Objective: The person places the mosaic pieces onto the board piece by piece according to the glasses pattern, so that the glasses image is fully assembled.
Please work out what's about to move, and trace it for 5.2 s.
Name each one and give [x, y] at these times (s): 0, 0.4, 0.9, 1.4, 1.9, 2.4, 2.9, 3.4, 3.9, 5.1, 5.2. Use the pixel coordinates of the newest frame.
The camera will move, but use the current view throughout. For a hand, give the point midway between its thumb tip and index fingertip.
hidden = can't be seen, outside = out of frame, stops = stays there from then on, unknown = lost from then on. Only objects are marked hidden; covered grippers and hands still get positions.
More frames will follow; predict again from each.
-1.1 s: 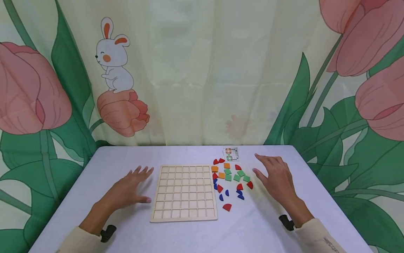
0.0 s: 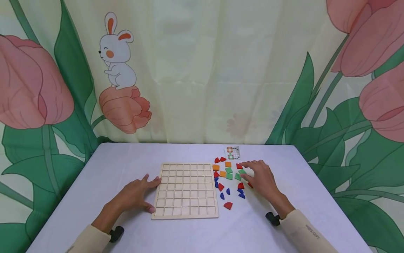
orange square tile: [222, 174] [222, 174] [222, 174] [222, 174] [222, 174] [222, 173] [220, 174] [212, 175] [208, 176] stops
right hand: [243, 171] [238, 171] [232, 172] [229, 172] [226, 174] [224, 174] [223, 173] [215, 175] [211, 176] [212, 173] [215, 169]

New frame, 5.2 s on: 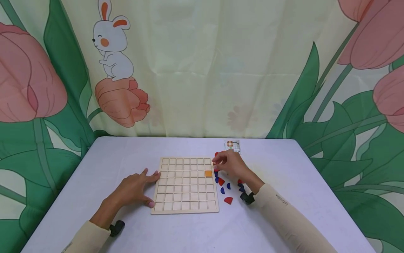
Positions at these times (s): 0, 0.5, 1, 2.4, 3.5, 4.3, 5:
red quarter-circle tile: [239, 160] [239, 160] [239, 160] [239, 160] [239, 159] [225, 159] [208, 165]
right hand: [215, 165] [229, 150] [234, 141] [243, 150] [240, 160] [227, 158] [210, 165]

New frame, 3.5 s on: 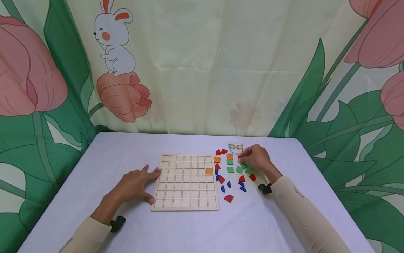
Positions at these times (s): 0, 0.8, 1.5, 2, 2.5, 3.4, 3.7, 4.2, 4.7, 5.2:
red quarter-circle tile: [241, 158] [227, 157] [209, 163] stops
orange square tile: [217, 160] [217, 160] [217, 160] [217, 160] [217, 160] [217, 160] [217, 159] [207, 160] [202, 164] [202, 165]
right hand: [242, 159] [229, 156] [211, 163] [210, 166] [216, 161] [219, 161] [219, 160] [208, 161] [204, 166] [204, 166]

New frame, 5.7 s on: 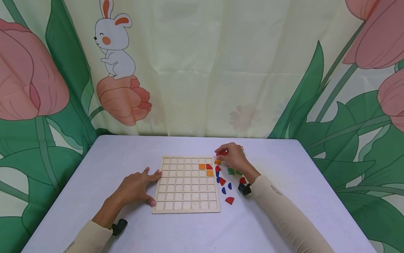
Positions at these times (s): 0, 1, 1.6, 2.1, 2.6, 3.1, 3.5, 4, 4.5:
red quarter-circle tile: [218, 154] [218, 155] [214, 155] [205, 159] [196, 164] stops
right hand: [217, 155] [219, 155] [216, 155] [207, 158] [197, 163] [196, 166] [196, 167] [201, 163] [215, 159]

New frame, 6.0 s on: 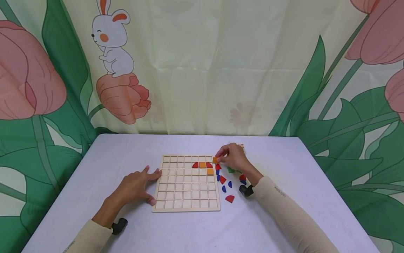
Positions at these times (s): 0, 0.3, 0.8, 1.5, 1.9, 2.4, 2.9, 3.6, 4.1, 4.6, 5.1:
orange square tile: [216, 160] [210, 161] [200, 166] [195, 171] stops
right hand: [218, 159] [213, 161] [202, 167] [197, 169] [197, 170] [202, 170] [210, 165] [218, 163] [220, 163] [220, 166] [216, 167]

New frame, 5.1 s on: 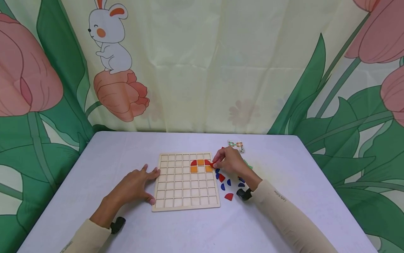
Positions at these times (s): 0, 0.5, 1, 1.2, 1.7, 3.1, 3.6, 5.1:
red quarter-circle tile: [212, 165] [199, 172] [195, 174] stops
orange square tile: [229, 154] [229, 154] [229, 154] [229, 154] [229, 154] [229, 154] [229, 154] [214, 162]
right hand: [215, 165] [202, 173] [196, 174] [197, 175] [197, 175] [221, 157] [232, 153] [217, 160]

